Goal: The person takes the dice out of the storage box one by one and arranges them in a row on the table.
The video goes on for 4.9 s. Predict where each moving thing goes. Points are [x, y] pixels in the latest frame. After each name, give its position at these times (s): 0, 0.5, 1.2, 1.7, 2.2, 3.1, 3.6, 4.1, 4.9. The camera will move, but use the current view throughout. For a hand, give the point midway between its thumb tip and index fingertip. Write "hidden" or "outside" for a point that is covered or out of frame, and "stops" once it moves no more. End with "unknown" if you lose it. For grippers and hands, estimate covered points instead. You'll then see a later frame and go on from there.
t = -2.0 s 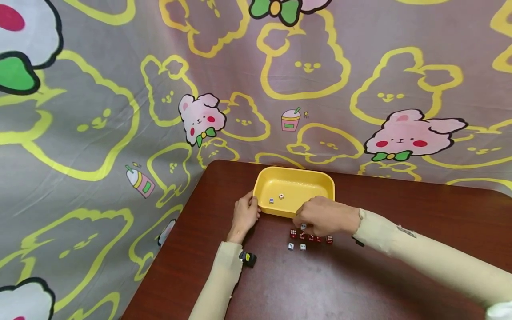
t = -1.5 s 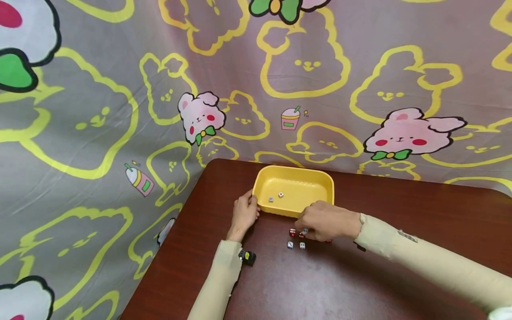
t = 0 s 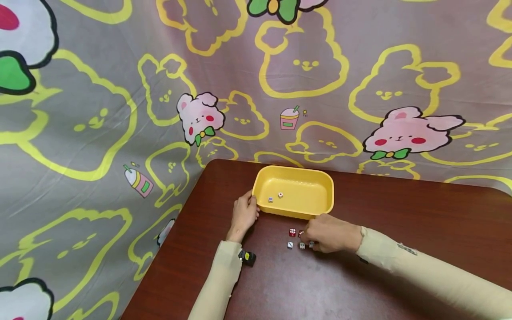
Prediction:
right hand: [312, 246] [313, 249] [310, 250] [312, 249] [310, 238] [300, 223] [294, 214] [290, 207] [282, 199]

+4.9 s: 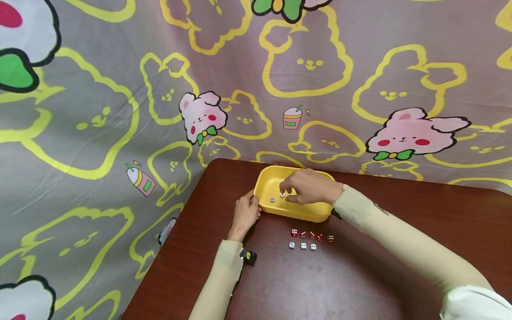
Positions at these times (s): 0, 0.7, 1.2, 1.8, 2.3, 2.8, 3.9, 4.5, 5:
right hand: [284, 199] [279, 195] [278, 194] [276, 194] [274, 194] [271, 198] stops

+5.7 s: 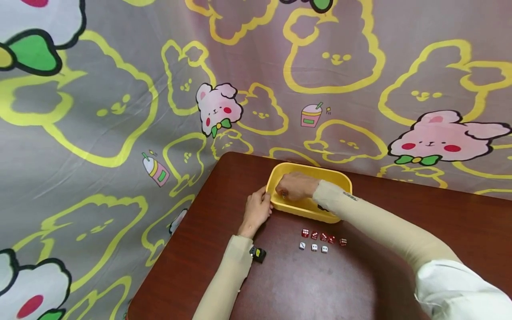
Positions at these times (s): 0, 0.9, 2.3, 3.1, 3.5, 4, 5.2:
white die with blue pips: [285, 195] [290, 194] [307, 202] [322, 216] [331, 226] [342, 238] [341, 252]
right hand: [287, 196] [290, 195] [306, 205] [322, 222] [332, 232] [341, 241] [340, 256]

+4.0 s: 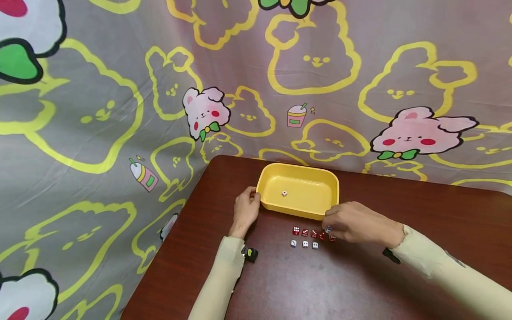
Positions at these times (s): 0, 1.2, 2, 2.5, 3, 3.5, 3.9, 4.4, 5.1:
white die with blue pips: [330, 232] [330, 246] stops
right hand: [329, 235] [329, 250] [328, 252] [326, 250] [324, 246] [315, 234] [309, 222] [303, 208] [291, 192]

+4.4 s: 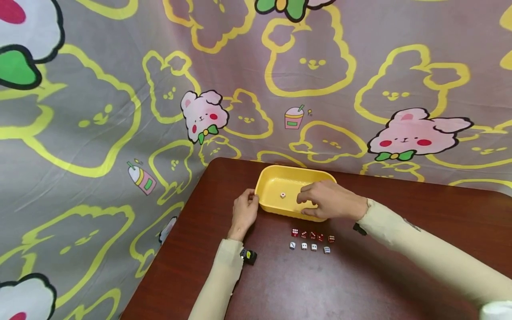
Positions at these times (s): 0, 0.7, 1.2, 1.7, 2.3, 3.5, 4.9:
right hand: [301, 209] [289, 193] [282, 188] [279, 187] [277, 186] [280, 195] [284, 194]

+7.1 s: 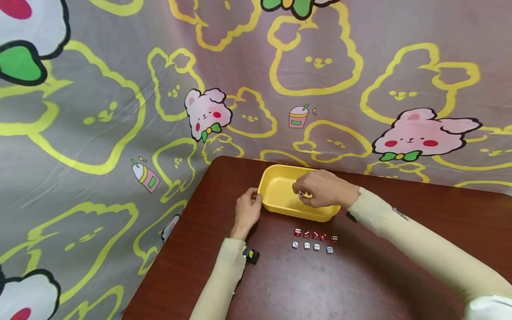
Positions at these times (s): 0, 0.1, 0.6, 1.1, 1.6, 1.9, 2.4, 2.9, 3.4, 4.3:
white die with red pip: [301, 195] [302, 196] [310, 205] [315, 214] [320, 220] [325, 224] [333, 231] [339, 239] [340, 247] [341, 250]
right hand: [301, 198] [302, 199] [309, 207] [315, 218] [321, 223] [328, 227] [332, 235] [338, 242] [344, 250] [344, 253]

